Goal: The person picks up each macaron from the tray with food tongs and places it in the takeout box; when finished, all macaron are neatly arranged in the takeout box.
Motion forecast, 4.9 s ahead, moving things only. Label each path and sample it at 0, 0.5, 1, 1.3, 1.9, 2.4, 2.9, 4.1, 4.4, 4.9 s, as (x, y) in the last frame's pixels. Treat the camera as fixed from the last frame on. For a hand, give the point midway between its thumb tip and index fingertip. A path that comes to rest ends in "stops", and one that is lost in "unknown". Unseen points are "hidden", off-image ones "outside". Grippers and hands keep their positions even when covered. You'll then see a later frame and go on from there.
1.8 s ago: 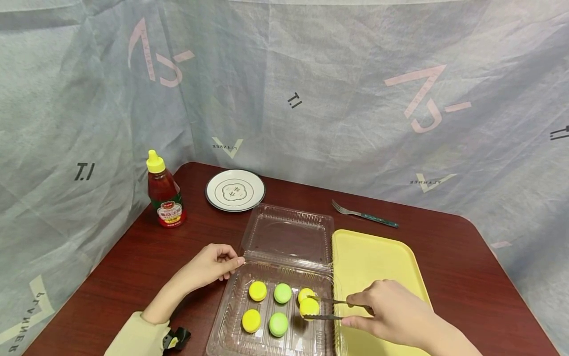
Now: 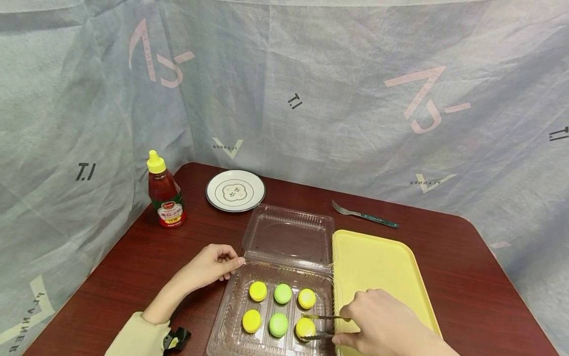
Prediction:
metal food tongs: (338, 327) (338, 327) (342, 317) (351, 306) (383, 274) (424, 264) (448, 274) (453, 299) (454, 299) (457, 303)
right hand: (349, 340) (346, 339) (346, 325) (357, 316) (387, 283) (421, 272) (443, 274) (450, 302) (449, 302) (455, 300)

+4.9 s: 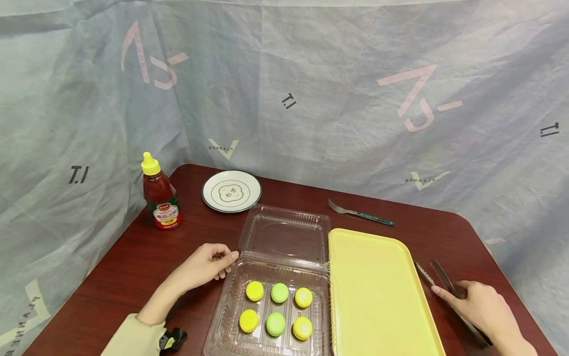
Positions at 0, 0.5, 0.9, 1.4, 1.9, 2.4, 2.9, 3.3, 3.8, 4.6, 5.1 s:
clear plastic hinged takeout box: (277, 280) (277, 280) (277, 280) (277, 280) (278, 280) (280, 273) (282, 269) (282, 277) (280, 297) (277, 307) (277, 307)
left hand: (239, 261) (238, 247) (243, 228) (249, 227) (250, 226) (248, 217) (242, 220) (235, 233) (228, 261) (228, 290) (227, 293)
right hand: (451, 296) (426, 269) (375, 246) (336, 240) (335, 239) (339, 231) (345, 235) (351, 255) (352, 290) (345, 318) (343, 319)

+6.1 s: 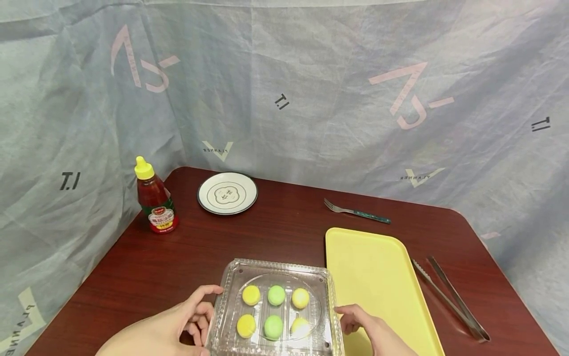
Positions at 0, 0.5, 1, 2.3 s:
left hand: (219, 318) (220, 319) (219, 317) (218, 354)
right hand: (340, 331) (340, 331) (351, 344) outside

